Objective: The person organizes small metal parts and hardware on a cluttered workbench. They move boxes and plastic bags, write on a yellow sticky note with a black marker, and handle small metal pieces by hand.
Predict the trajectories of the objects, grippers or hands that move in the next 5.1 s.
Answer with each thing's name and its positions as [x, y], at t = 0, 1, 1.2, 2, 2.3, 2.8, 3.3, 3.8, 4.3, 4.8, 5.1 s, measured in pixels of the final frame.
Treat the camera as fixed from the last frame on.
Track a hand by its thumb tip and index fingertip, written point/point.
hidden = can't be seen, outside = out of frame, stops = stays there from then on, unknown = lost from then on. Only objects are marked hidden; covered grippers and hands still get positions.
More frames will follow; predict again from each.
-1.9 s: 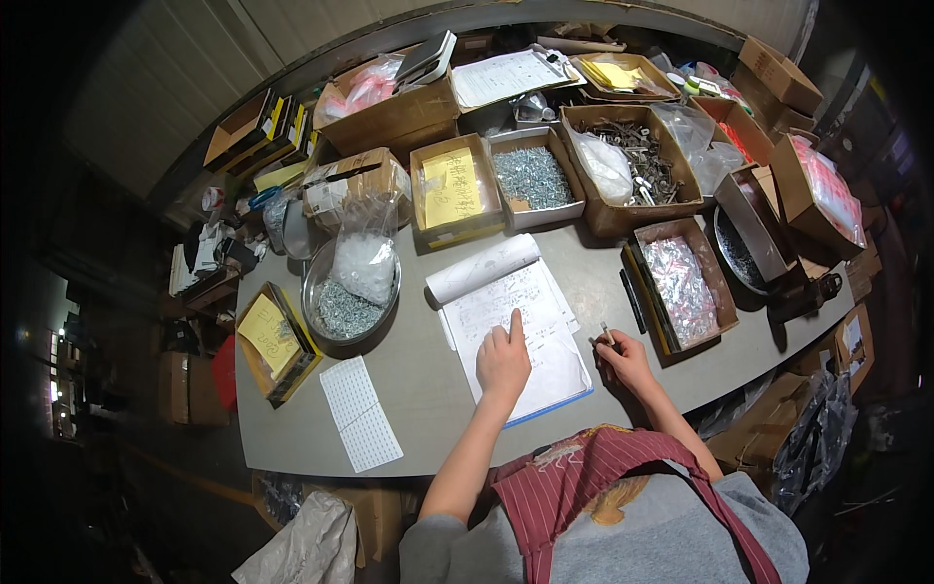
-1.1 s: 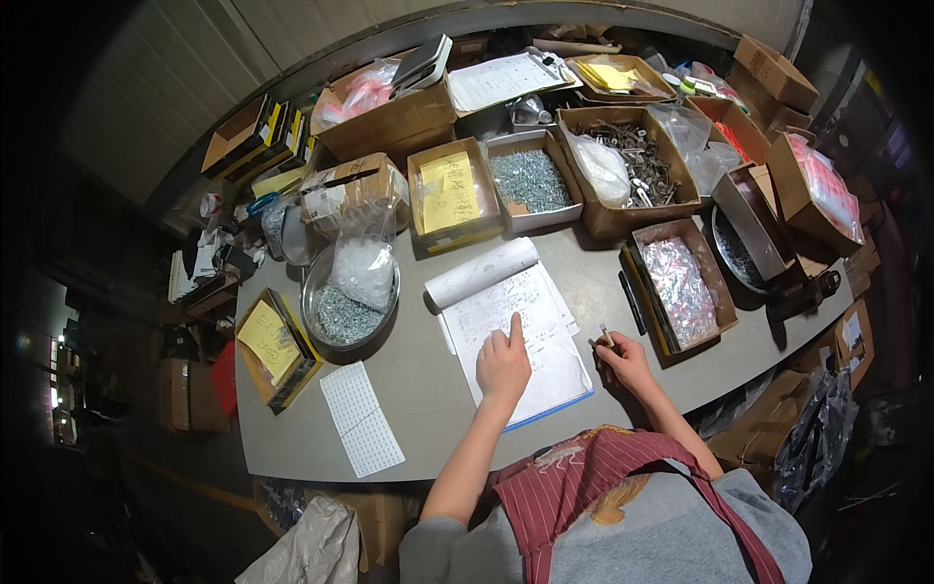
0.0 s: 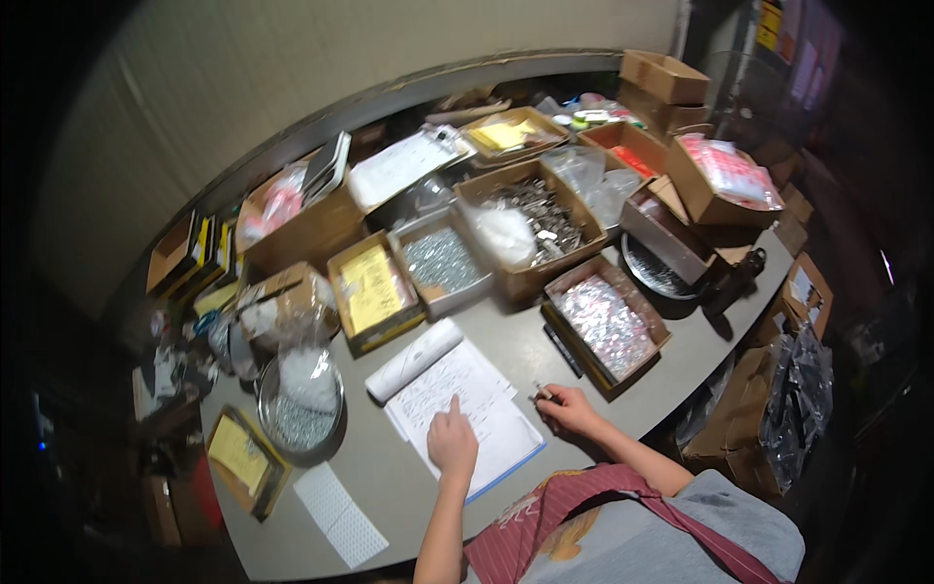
silver pen: [541, 390] [508, 360] stops
large red-printed pack of zip bags: [733, 172] [733, 172] [733, 172] [733, 172] [733, 172] [733, 172] [733, 172] [733, 172] [733, 172] [727, 153] [727, 148]
left hand: [464, 418]/[457, 398] [454, 421]/[441, 402] [454, 421]/[442, 403] [491, 428]/[484, 408] [534, 457]/[531, 432] [519, 458]/[517, 436] [517, 465]/[500, 441] [517, 468]/[495, 444] [511, 465]/[498, 445] [519, 466]/[507, 446] [519, 465]/[507, 444]
right hand: [540, 404]/[540, 407] [527, 397]/[523, 370] [530, 400]/[525, 379] [539, 396]/[534, 379] [541, 408]/[530, 393] [715, 280]/[708, 270] [751, 185]/[751, 179] [767, 166]/[762, 161] [738, 197]/[730, 175] [740, 171]/[740, 162] [742, 155]/[754, 156]

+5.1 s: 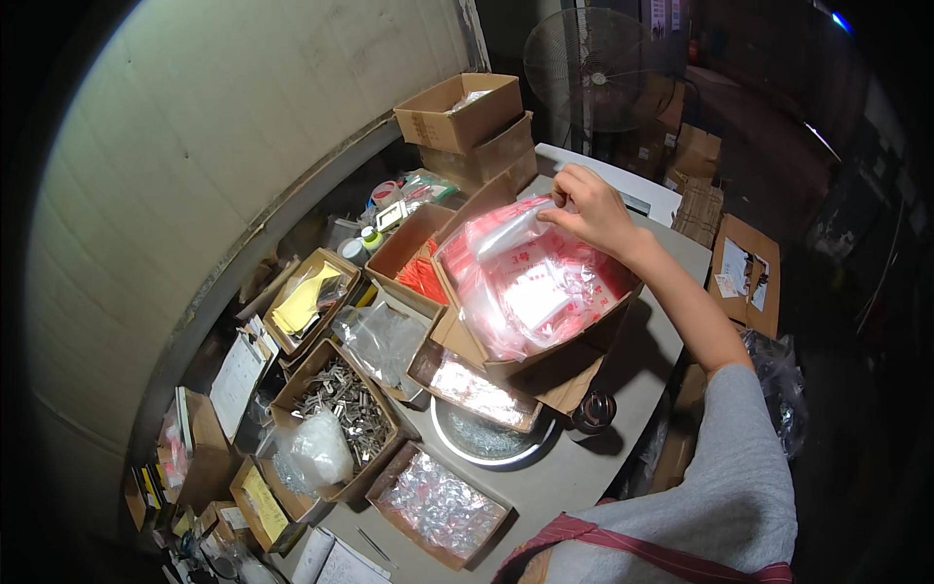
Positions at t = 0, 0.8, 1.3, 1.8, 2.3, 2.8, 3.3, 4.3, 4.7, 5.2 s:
large red-printed pack of zip bags: [506, 231] [516, 236] [516, 236] [516, 236] [516, 236] [516, 236] [516, 236] [501, 241] [508, 222] [570, 190]
right hand: [547, 213]/[570, 201] [572, 322]/[565, 315] [557, 270]/[551, 265] [515, 358]/[525, 332] [518, 295]/[527, 307] [521, 304]/[517, 303] [541, 326]/[526, 311] [540, 285]/[520, 275] [540, 219]/[530, 205] [603, 164]/[598, 161]

